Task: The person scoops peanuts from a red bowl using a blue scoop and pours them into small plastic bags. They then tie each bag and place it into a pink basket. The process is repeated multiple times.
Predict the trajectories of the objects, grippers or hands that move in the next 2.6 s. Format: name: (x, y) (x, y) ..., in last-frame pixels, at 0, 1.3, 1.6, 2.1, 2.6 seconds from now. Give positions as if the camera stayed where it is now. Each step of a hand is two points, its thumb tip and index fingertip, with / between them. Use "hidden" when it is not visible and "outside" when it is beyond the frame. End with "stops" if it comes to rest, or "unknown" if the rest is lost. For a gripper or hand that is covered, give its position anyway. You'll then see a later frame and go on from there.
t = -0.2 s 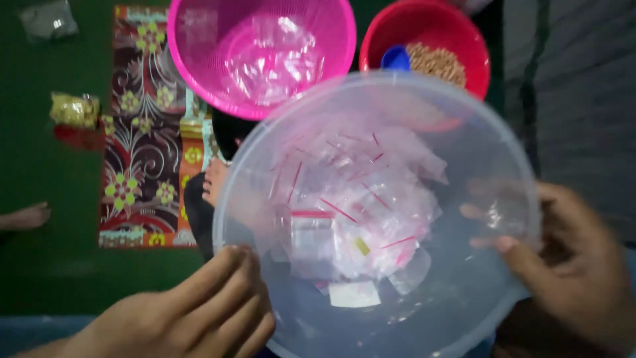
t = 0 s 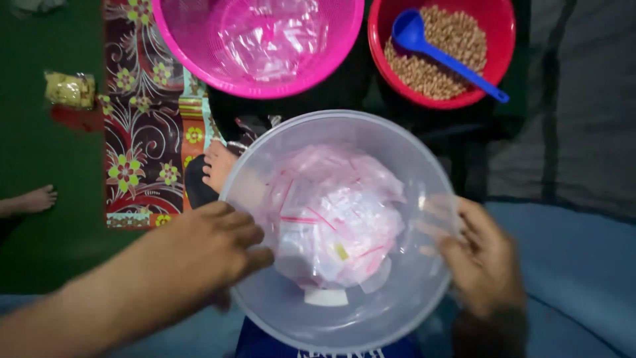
clear plastic bowl: (339, 232) (324, 213) (327, 222) (332, 224) (332, 223)
bunch of small clear zip bags: (333, 211) (333, 200) (338, 197) (252, 18) hidden
left hand: (222, 309)/(262, 261) (316, 204)/(319, 197) (320, 213)/(316, 203) outside unknown
right hand: (440, 236)/(433, 201) (404, 193)/(402, 168) (408, 197)/(405, 171) (412, 197)/(409, 172) (412, 195)/(410, 172)

